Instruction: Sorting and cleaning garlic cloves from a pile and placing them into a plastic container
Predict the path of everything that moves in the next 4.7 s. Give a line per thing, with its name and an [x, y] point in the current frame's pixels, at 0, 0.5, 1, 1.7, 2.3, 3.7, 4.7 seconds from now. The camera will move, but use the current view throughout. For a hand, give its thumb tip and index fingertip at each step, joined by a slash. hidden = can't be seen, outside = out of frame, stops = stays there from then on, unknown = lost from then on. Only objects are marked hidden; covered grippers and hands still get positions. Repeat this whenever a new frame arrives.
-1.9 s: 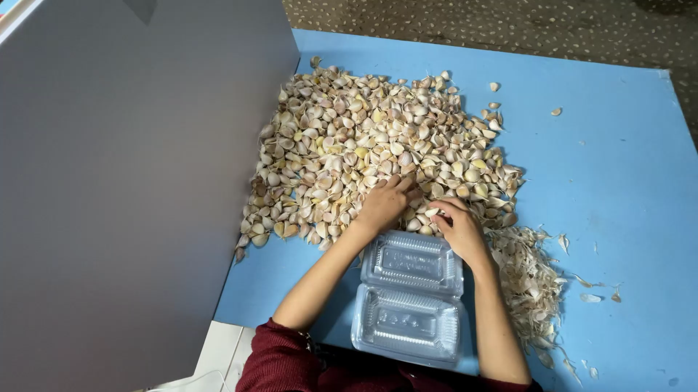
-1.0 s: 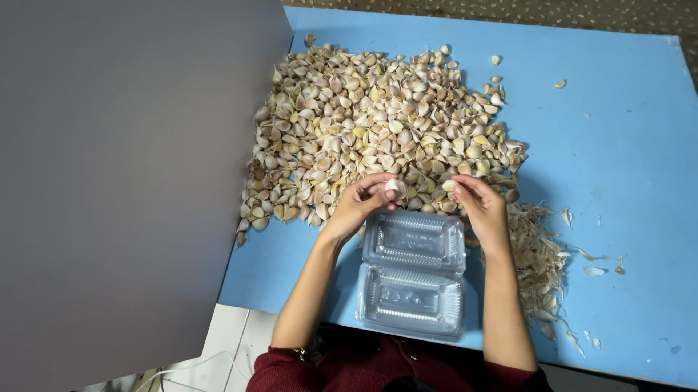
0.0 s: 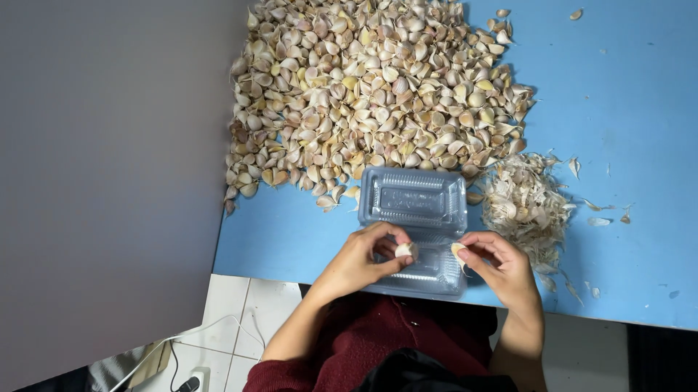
large white garlic clove: [406, 252] [426, 254] [439, 267] [433, 261] [439, 273] stops
cream garlic clove: [458, 253] [456, 252] [445, 253] stops
left hand: [409, 264]/[406, 243] [426, 266]/[428, 247] [432, 282]/[442, 261] [433, 269]/[425, 252] [430, 285]/[434, 266] [397, 154]/[403, 138] [375, 135]/[375, 124]
right hand: [460, 254]/[462, 241] [450, 255]/[454, 248] [455, 252]/[452, 248] [454, 267]/[453, 249] [451, 261]/[448, 246] [425, 147]/[416, 137] [427, 146]/[426, 133]

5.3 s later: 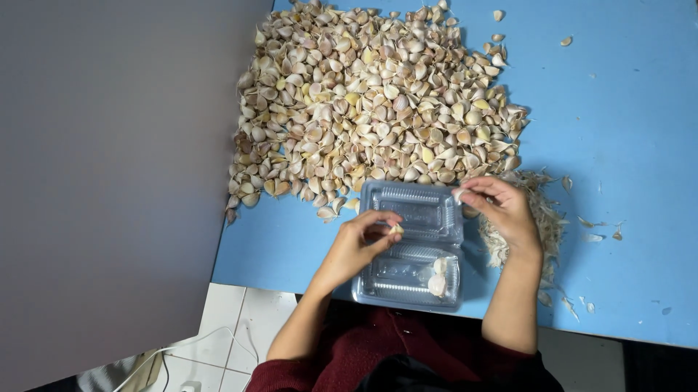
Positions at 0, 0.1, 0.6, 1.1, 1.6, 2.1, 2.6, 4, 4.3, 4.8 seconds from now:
pinkish white garlic clove: [458, 195] [447, 209] [430, 262] [431, 270] [429, 278] [429, 278] [429, 278] [430, 264] [429, 256] [429, 256]
tan garlic clove: [396, 230] [401, 242] [412, 266] [411, 264] [412, 261] hidden hidden [418, 265] [418, 265] hidden
left hand: [400, 238]/[401, 221] [403, 252]/[403, 236] [412, 275]/[414, 263] [410, 271]/[414, 259] [410, 269]/[412, 258] [413, 269]/[413, 259] [411, 272]/[414, 259] [412, 277]/[411, 268] [409, 275]/[414, 261] [411, 278]/[418, 268]
right hand: [463, 194]/[462, 184] [452, 211]/[449, 199] [438, 261]/[433, 261] [437, 263]/[433, 263] [446, 257]/[441, 255] [434, 260]/[426, 258] [434, 275]/[423, 256] [431, 262]/[421, 261] [437, 254]/[424, 247] [436, 252]/[424, 241]

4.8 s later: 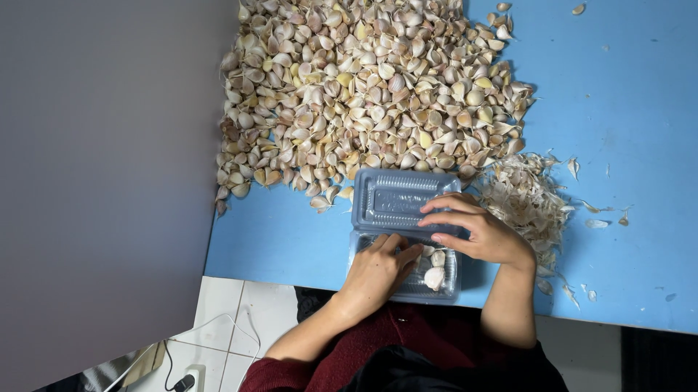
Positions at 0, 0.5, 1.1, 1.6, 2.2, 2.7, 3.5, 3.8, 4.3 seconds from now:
ivory garlic clove: hidden hidden hidden hidden hidden [416, 161] [406, 238] [404, 240] [400, 242]
small white garlic clove: hidden hidden hidden hidden [379, 130] [374, 181] hidden hidden hidden
left hand: [409, 262]/[417, 252] [415, 265]/[418, 252] [389, 202]/[390, 194] [386, 148]/[392, 138] [380, 134]/[379, 127] [376, 192]/[382, 173] [382, 241]/[383, 232] [386, 243]/[384, 234] [386, 246]/[382, 233]
right hand: [435, 236]/[423, 224] [435, 236]/[423, 223] [449, 207]/[440, 197] [429, 138]/[419, 133] [405, 138]/[402, 135] [416, 171]/[411, 157] [401, 248]/[403, 236] [408, 244]/[411, 237] [405, 249]/[403, 238]

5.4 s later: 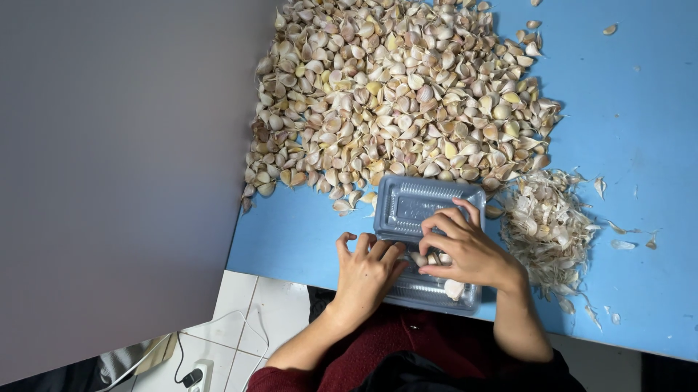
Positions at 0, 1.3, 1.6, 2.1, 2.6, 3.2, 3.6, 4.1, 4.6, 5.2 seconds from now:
pale yellowish garlic clove: hidden hidden hidden hidden hidden hidden [461, 155] [471, 157] [428, 219] [425, 229]
left hand: [402, 260]/[400, 249] [409, 268]/[403, 252] [410, 261]/[405, 253] [406, 260]/[400, 250] [389, 167]/[393, 160] [433, 160]/[433, 151] [432, 151]/[435, 138] [400, 230]/[404, 214] [393, 256]/[399, 248] [392, 251]/[396, 243]
right hand: [422, 266]/[429, 253] [432, 241]/[430, 240] [431, 241]/[428, 241] [435, 236]/[431, 232] [462, 185]/[460, 179] [461, 163]/[454, 146] [459, 163]/[456, 149] [465, 167]/[464, 151] [432, 227]/[425, 214] [424, 239]/[421, 225]

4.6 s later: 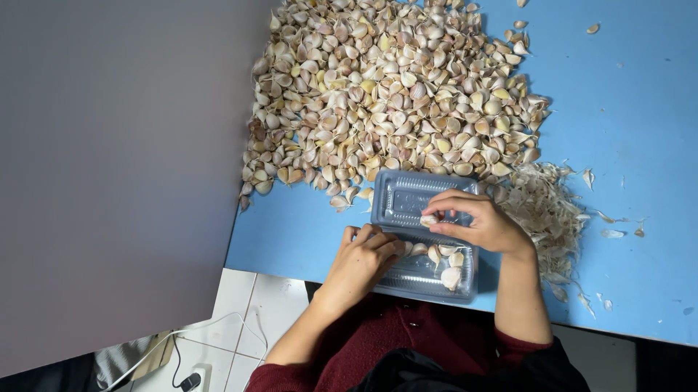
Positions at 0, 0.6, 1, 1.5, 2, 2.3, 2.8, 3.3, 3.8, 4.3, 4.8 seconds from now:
pale yellowish garlic clove: [429, 220] [427, 230] [424, 232] [390, 263] [396, 260] [400, 261] [401, 260] [397, 261] [400, 262] [400, 260] [397, 246]
left hand: [394, 258]/[400, 249] [393, 252]/[396, 245] [389, 251]/[395, 244] [382, 256]/[387, 250] [388, 268]/[385, 258] [390, 266]/[390, 257] [394, 268]/[394, 259] [395, 272]/[391, 262] [396, 271]/[392, 262] [398, 267]/[394, 253] [383, 196]/[381, 189]
right hand: [433, 228]/[425, 215] [425, 240]/[422, 226] [424, 242]/[420, 229] [401, 269]/[402, 267] [405, 258]/[409, 253] [430, 236]/[428, 234] [448, 218]/[447, 214] [452, 215]/[451, 213] [454, 216]/[453, 214] [456, 207]/[457, 204] [478, 161]/[478, 158]

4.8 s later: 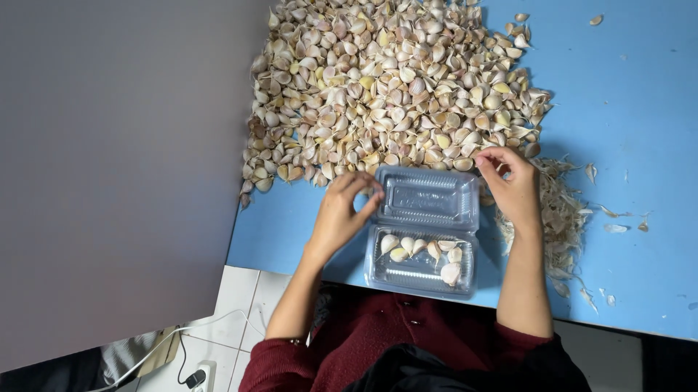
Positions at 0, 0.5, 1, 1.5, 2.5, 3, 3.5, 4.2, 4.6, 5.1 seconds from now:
slender white garlic clove: hidden hidden [368, 140] [380, 181] hidden hidden hidden hidden hidden hidden
plump white garlic clove: hidden hidden [439, 140] [430, 181] [407, 267] [404, 270] [396, 270] [401, 264] stops
left hand: [382, 197]/[379, 190] [375, 151]/[368, 133] [366, 151]/[371, 133] [382, 187]/[385, 176] [381, 269]/[386, 264] [377, 270]/[385, 263] [377, 270]/[392, 250] [383, 268]/[391, 250] [387, 263]/[398, 252] [392, 256]/[402, 250]
right hand: [477, 160]/[478, 157] [434, 149]/[432, 143] [441, 148]/[436, 137] [432, 188]/[431, 174] [417, 267]/[418, 264] [414, 274]/[419, 269] [405, 272]/[409, 263] [414, 256]/[421, 252] [415, 251]/[419, 252] [415, 249]/[418, 251]

